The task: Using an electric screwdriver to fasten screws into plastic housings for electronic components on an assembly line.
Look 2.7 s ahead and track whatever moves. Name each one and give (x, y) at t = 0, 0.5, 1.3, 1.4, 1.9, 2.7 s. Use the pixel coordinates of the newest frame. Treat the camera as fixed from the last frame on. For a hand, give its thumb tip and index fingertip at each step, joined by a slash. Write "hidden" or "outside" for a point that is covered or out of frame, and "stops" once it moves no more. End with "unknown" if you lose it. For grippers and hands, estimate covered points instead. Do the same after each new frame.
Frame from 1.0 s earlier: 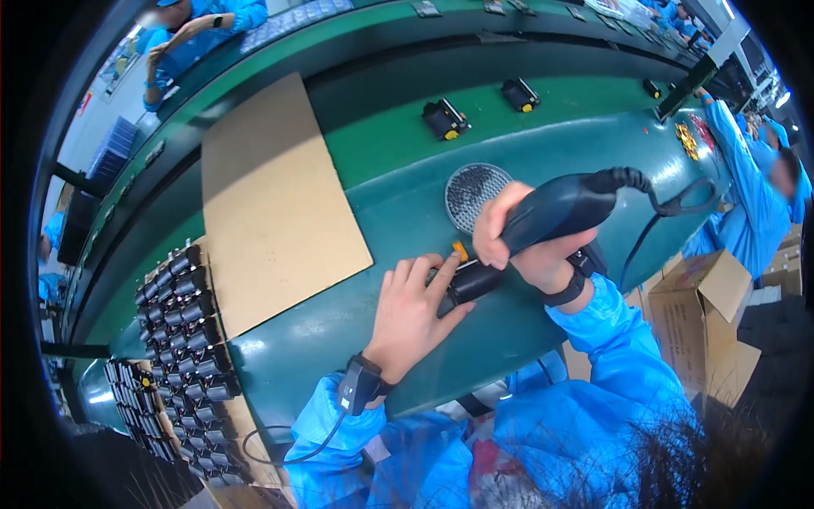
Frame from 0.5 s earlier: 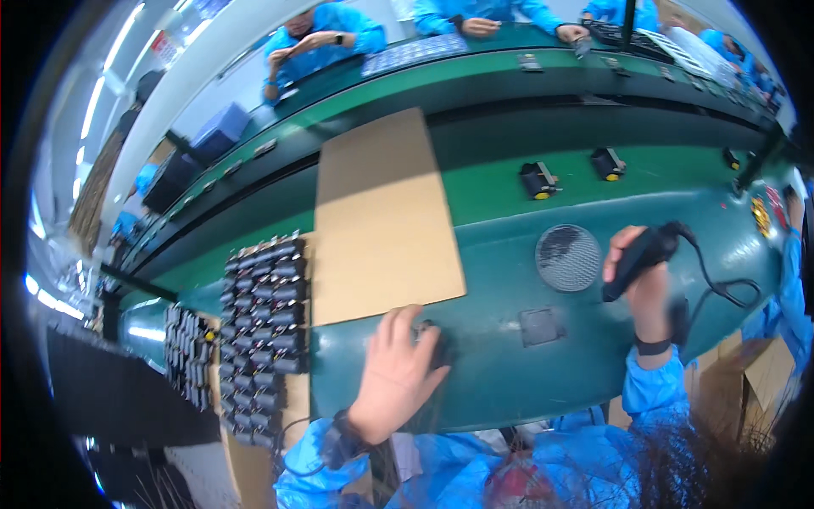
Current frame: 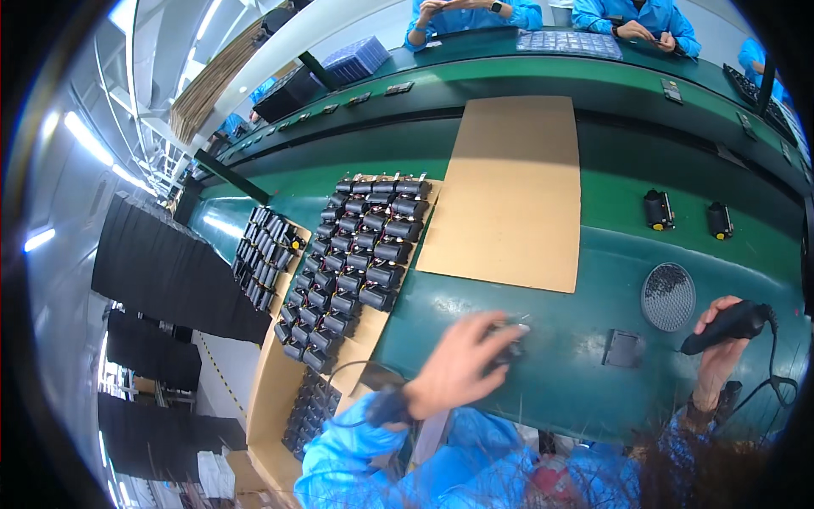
black corded electric screwdriver: (728, 326) (729, 324) (730, 322) (731, 317) stops
black plastic housing with orange ribbon: (507, 344) (370, 330) (371, 321) stops
black plastic housing with yellow gear: (658, 210) (658, 210) (658, 210) (658, 210) (635, 201) (651, 345)
left hand: (496, 367)/(514, 330) (377, 344)/(366, 307) (503, 316)/(513, 280) (585, 267)/(608, 235) (601, 207)/(623, 185) (606, 370)/(629, 331)
right hand: (748, 341)/(723, 303) (751, 340)/(724, 304) (742, 346)/(714, 299) (740, 335)/(715, 294) (743, 318)/(723, 288) (741, 331)/(717, 291)

